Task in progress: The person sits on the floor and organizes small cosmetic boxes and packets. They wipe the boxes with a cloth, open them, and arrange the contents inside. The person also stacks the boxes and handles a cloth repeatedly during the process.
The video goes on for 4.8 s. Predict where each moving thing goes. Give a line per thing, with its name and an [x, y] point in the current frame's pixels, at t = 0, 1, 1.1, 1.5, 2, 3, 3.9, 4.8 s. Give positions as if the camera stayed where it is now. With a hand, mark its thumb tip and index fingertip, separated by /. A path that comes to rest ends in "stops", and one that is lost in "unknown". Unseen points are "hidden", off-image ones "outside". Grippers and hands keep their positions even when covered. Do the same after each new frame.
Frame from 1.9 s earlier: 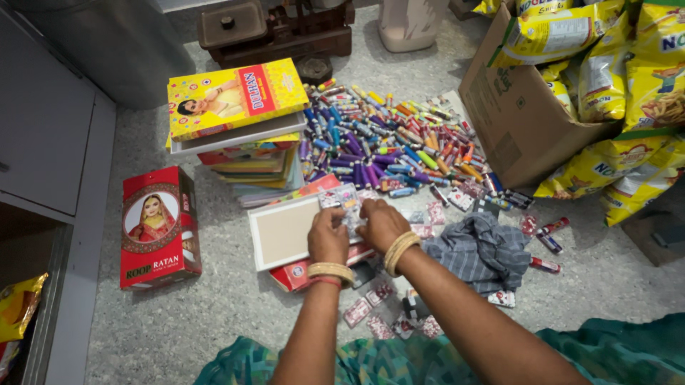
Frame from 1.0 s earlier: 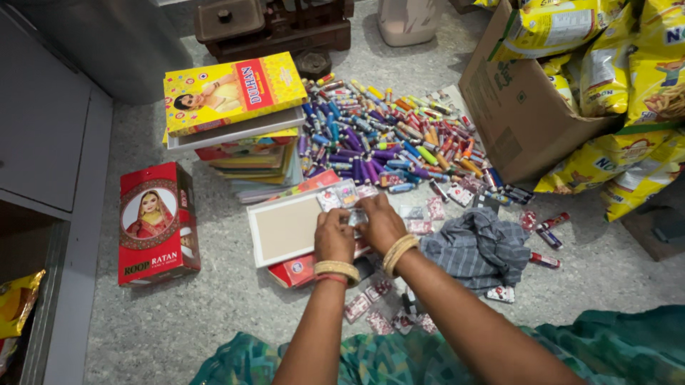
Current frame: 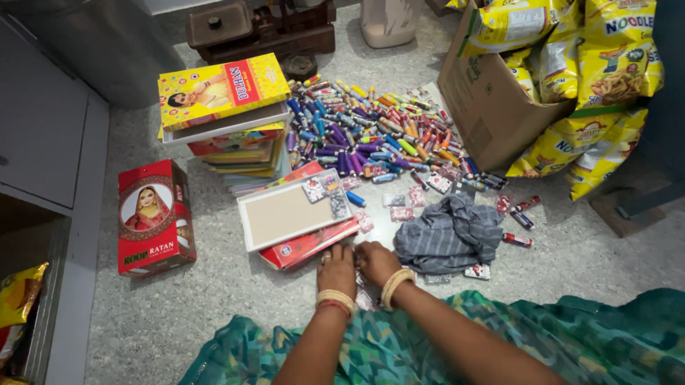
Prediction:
small white and red case: [355, 260] [324, 203] [321, 203] [321, 211] stops
left hand: [348, 266]/[348, 250] [316, 204]/[312, 201] [313, 205]/[308, 204] [309, 209]/[309, 209] [317, 214]/[302, 201] [320, 213]/[303, 190] [322, 210]/[299, 191] [409, 269]/[393, 251]
right hand: [361, 261]/[358, 251] [336, 195]/[333, 188] [332, 197]/[329, 189] [328, 205]/[323, 198] [328, 210]/[322, 194] [330, 218]/[328, 189] [343, 209]/[344, 181] [411, 248]/[410, 242]

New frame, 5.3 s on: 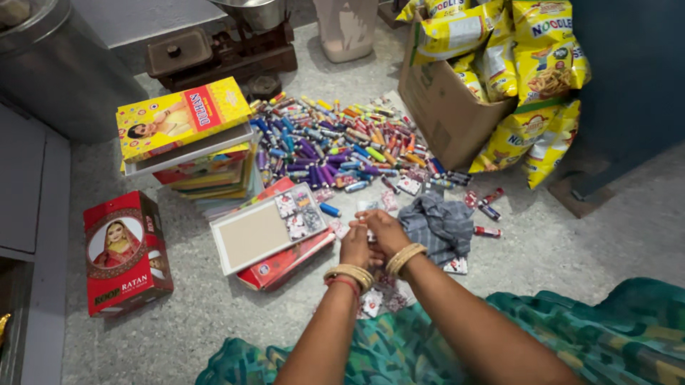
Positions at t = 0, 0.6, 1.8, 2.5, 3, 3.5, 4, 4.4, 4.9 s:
grey striped cloth: [437, 227] [437, 227] [437, 227] [437, 227] [437, 227] [423, 227] [398, 210] [382, 202] [386, 208]
small white and red case: [367, 232] [346, 197] [261, 230] [269, 218] [269, 217] stops
left hand: [361, 224]/[368, 229] [348, 205]/[350, 206] [261, 230]/[248, 223] [274, 228]/[257, 217] [271, 219]/[247, 211] [412, 258]/[413, 222] [394, 260]/[401, 241] [370, 252]/[380, 232] [358, 314]/[379, 280]
right hand: [368, 218]/[361, 218] [350, 186]/[338, 182] [291, 221]/[284, 205] [283, 227]/[275, 216] [294, 215]/[290, 204] [424, 198]/[442, 183] [404, 201]/[425, 199] [396, 211]/[416, 186] [388, 308]/[375, 262]

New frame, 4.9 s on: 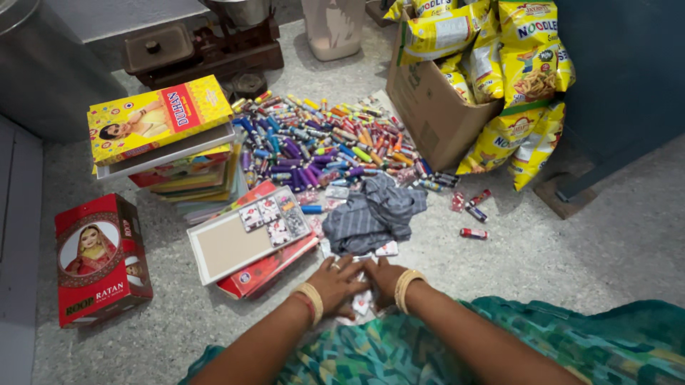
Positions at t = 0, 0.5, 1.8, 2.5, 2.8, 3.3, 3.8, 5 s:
small white and red case: hidden hidden [397, 241] [342, 214] [301, 209] [258, 221] [267, 244] [268, 237]
left hand: [349, 320]/[370, 285] [322, 282]/[321, 273] [355, 267]/[350, 239] [337, 216]/[336, 206] [296, 210]/[284, 201] [248, 216]/[239, 212] [265, 242]/[255, 238] [363, 256]/[360, 245]
right hand: [379, 313]/[366, 266] [357, 295]/[356, 273] [395, 245]/[393, 233] [348, 217]/[347, 203] [308, 219]/[309, 200] [263, 225]/[263, 216] [272, 234]/[270, 227] [374, 253]/[378, 246]

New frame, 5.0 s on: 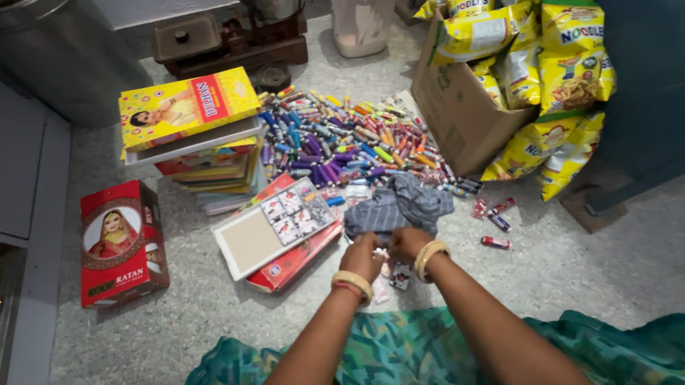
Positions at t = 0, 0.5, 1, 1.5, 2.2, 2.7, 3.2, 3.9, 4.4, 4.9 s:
grey striped cloth: [398, 210] [398, 210] [398, 210] [398, 210] [398, 210] [398, 210] [398, 210] [398, 196] [442, 162] [462, 165]
small white and red case: hidden hidden [388, 226] [352, 220] [267, 230] [260, 225] stops
left hand: [380, 256]/[378, 245] [375, 268]/[378, 250] [376, 237]/[376, 232] [338, 215]/[334, 208] [251, 224]/[244, 219] [255, 234]/[247, 222] [260, 221]/[252, 211] [385, 222]/[370, 192] [464, 198]/[434, 152] [489, 211]/[463, 162]
right hand: [391, 253]/[395, 247] [395, 279]/[397, 244] [387, 230]/[385, 226] [361, 213]/[355, 214] [275, 238]/[271, 227] [268, 245]/[263, 235] [295, 227]/[292, 215] [401, 192]/[409, 182] [460, 150]/[457, 139] [480, 161]/[484, 146]

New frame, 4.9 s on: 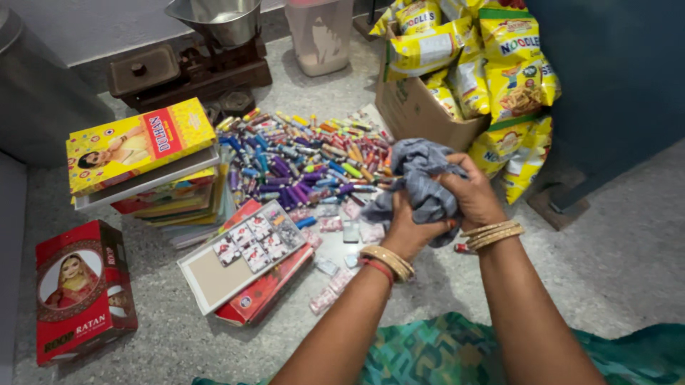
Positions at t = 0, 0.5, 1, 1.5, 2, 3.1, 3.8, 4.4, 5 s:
grey striped cloth: [420, 184] [466, 269] [433, 279] [417, 288] stops
small white and red case: hidden hidden hidden hidden [382, 244] [271, 247] [241, 275] stops
left hand: [454, 225]/[425, 179] [438, 302]/[432, 272] [394, 277]/[400, 263] [390, 263]/[391, 254] [385, 249]/[385, 236] [264, 251]/[263, 253] [240, 279]/[230, 287] [241, 281]/[225, 278] [247, 282]/[227, 280]
right hand: [439, 177]/[442, 162] [460, 251]/[458, 240] [414, 254]/[413, 253] [412, 222]/[405, 200] [414, 221]/[415, 212] [278, 256]/[277, 238] [249, 278]/[241, 266] [252, 288]/[236, 272] [257, 289]/[241, 274]

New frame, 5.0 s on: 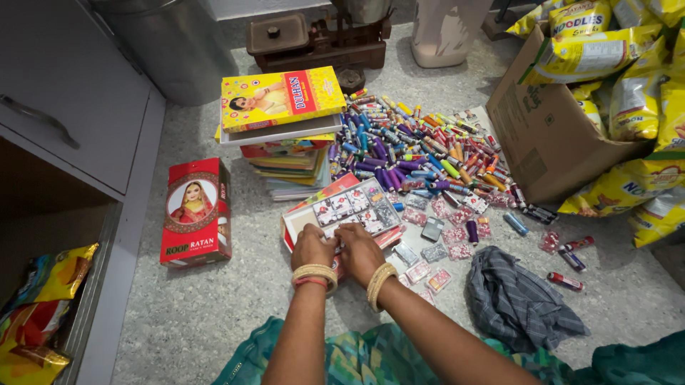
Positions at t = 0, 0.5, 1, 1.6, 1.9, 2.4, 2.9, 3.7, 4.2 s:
small white and red case: [476, 203] [476, 203] [476, 203] [461, 205] [454, 205] [442, 207] [374, 203] [309, 214] [309, 216]
left hand: [336, 240]/[318, 233] [340, 243]/[316, 230] [381, 205]/[368, 195] [457, 221]/[449, 212] [452, 222]/[444, 214] [439, 209]/[433, 199] [370, 205]/[366, 191] [307, 218]/[300, 205] [309, 222]/[302, 210]
right hand: [347, 249]/[336, 231] [347, 254]/[340, 236] [418, 207]/[415, 193] [473, 207]/[479, 194] [466, 210]/[477, 198] [450, 202]/[454, 193] [388, 206]/[386, 193] [335, 230]/[333, 223] [334, 231]/[332, 223]

